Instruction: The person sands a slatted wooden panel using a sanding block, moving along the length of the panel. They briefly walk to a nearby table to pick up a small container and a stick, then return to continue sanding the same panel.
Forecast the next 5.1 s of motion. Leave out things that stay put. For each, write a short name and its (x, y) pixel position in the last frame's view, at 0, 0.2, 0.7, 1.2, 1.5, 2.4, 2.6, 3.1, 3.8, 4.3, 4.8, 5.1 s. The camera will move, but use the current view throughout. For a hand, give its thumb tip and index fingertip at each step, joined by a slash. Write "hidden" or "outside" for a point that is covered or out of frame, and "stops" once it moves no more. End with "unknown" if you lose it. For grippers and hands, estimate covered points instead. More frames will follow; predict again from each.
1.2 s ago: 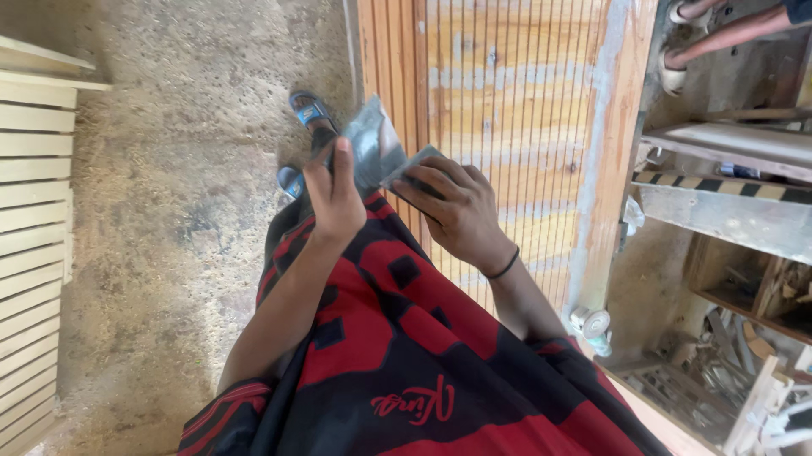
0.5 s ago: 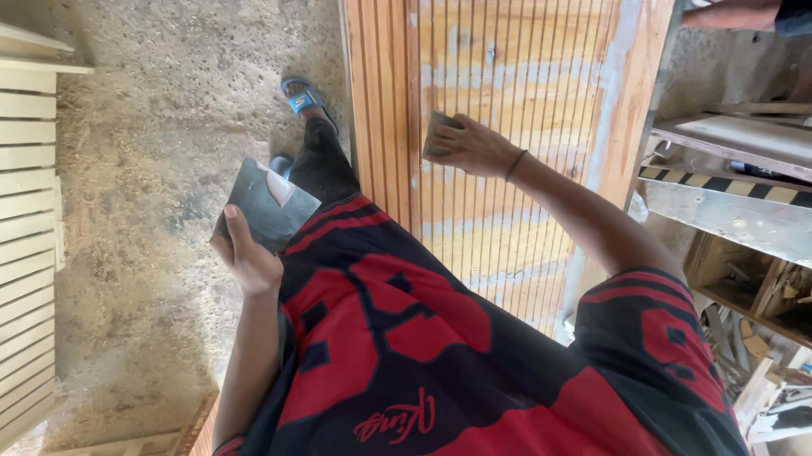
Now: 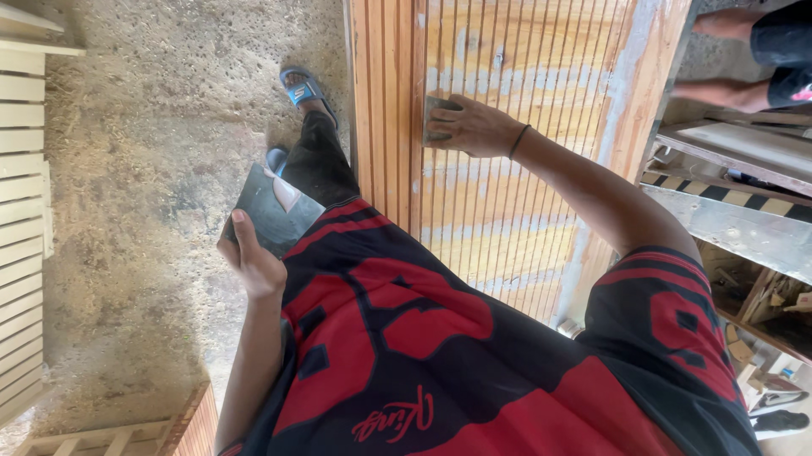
wide metal scraper plate with pink putty: (274, 213) (274, 210) (282, 204) (328, 188) (332, 192) (342, 173) (323, 173) (266, 194) (276, 197) (282, 197) (299, 191) (328, 197)
small metal putty scraper: (439, 120) (438, 117) (434, 100) (447, 109) (431, 146) (389, 194) (443, 143) (440, 134) (437, 135) (438, 112) (430, 162) (418, 184)
left hand: (254, 233)/(234, 216) (255, 233)/(235, 213) (252, 215)/(244, 200) (306, 207)/(286, 183) (314, 202)/(296, 178) (308, 174)/(328, 183) (278, 177)/(302, 200) (226, 206)/(242, 199) (237, 202)/(262, 212) (256, 214)/(241, 198) (260, 197)/(264, 203) (306, 206)/(286, 181)
right hand: (456, 147)/(424, 146) (455, 142)/(423, 143) (428, 139)/(441, 139) (452, 115)/(434, 110) (438, 154)/(421, 144) (400, 225)/(373, 213) (437, 162)/(416, 161) (455, 161)/(426, 156) (455, 158)/(421, 160) (433, 148)/(441, 149) (431, 170)/(419, 164) (428, 194)/(404, 173)

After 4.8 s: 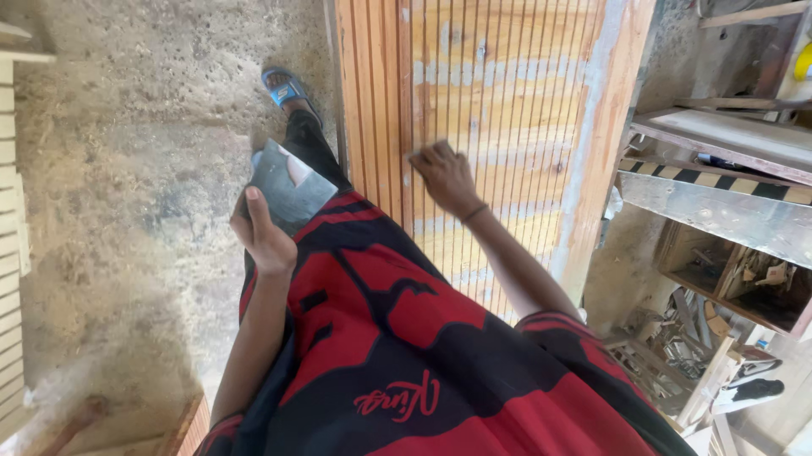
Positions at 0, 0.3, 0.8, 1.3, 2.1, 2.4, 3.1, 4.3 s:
wide metal scraper plate with pink putty: (292, 187) (323, 191) (303, 193) (316, 201) (261, 209) (275, 211) (282, 207) (311, 207)
small metal putty scraper: (420, 155) (412, 174) (370, 195) (361, 205) (430, 143) (427, 151) (423, 144) (417, 178)
left hand: (254, 195)/(257, 201) (303, 200)/(281, 177) (259, 204)/(263, 184) (294, 218)/(298, 198) (215, 222)/(250, 224) (245, 228)/(243, 220) (249, 220)/(261, 227) (286, 222)/(277, 200)
right hand: (421, 162)/(409, 157) (422, 183)/(398, 164) (390, 216)/(366, 202) (370, 238)/(344, 222) (443, 169)/(414, 165) (441, 178)/(414, 174) (430, 174)/(418, 169) (421, 189)/(408, 182)

